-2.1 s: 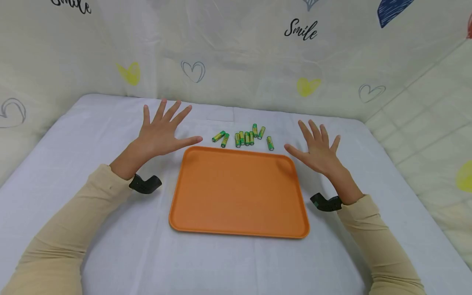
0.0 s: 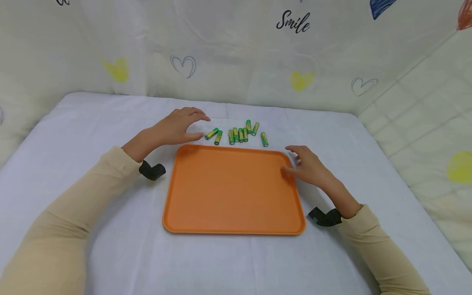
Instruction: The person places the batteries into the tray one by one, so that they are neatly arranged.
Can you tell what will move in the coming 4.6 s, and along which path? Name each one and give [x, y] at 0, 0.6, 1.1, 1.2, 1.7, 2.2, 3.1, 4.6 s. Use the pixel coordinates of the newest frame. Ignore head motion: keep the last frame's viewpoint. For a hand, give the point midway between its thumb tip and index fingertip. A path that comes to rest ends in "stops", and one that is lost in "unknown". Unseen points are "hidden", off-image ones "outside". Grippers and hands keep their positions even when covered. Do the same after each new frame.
green and yellow battery: [212, 134] [212, 134] [212, 134] [212, 134] [212, 134] [213, 134] [213, 134] [231, 142]
left hand: [211, 128] [216, 133] [217, 134] [218, 134] [219, 134] [220, 135] [220, 136] [237, 143]

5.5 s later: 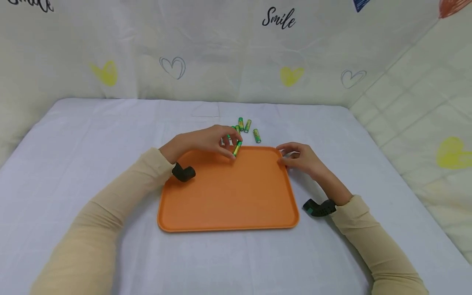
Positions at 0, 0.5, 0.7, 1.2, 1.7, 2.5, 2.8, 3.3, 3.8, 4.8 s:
green and yellow battery: [237, 148] [248, 154] [253, 156] [264, 159] [271, 166] [280, 172] [282, 174] stops
left hand: [243, 152] [256, 158] [260, 159] [270, 162] [278, 170] [288, 175] [290, 176] [291, 176] [290, 176] [286, 172]

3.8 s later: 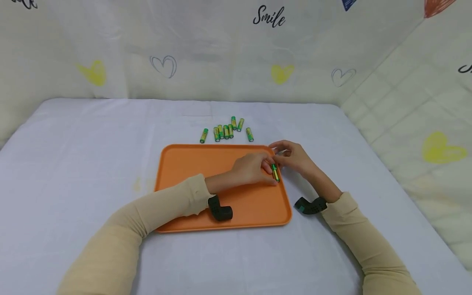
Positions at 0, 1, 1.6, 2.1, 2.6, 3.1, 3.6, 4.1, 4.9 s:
left hand: [282, 174] [278, 169] [268, 156] [256, 143] [242, 136] [231, 132] [222, 131] [217, 134] [215, 136]

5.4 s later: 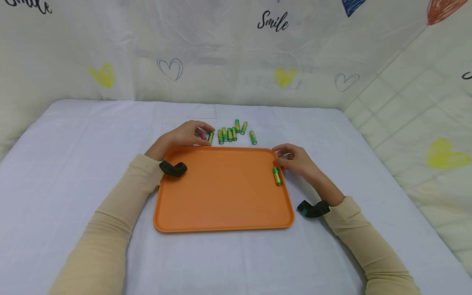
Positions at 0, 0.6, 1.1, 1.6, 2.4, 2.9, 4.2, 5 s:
green and yellow battery: [211, 138] [211, 135] [217, 134] [225, 137] [240, 149] [247, 158] [263, 173] [273, 174]
left hand: [218, 138] [219, 136] [224, 135] [232, 138] [247, 150] [254, 160] [272, 174] [281, 175]

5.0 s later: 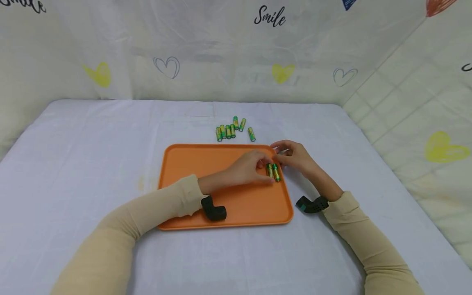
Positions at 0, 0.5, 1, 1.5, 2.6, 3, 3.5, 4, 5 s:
left hand: [280, 173] [282, 173] [283, 174] [280, 171] [263, 159] [253, 150] [244, 141] [237, 135] [228, 133]

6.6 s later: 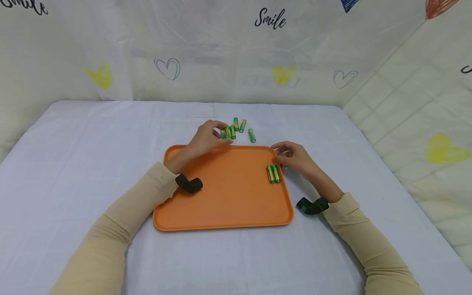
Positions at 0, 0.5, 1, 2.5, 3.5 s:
green and yellow battery: [229, 134] [236, 140] [245, 153] [260, 170] [265, 172]
left hand: [236, 134] [244, 141] [254, 154] [270, 171] [277, 174]

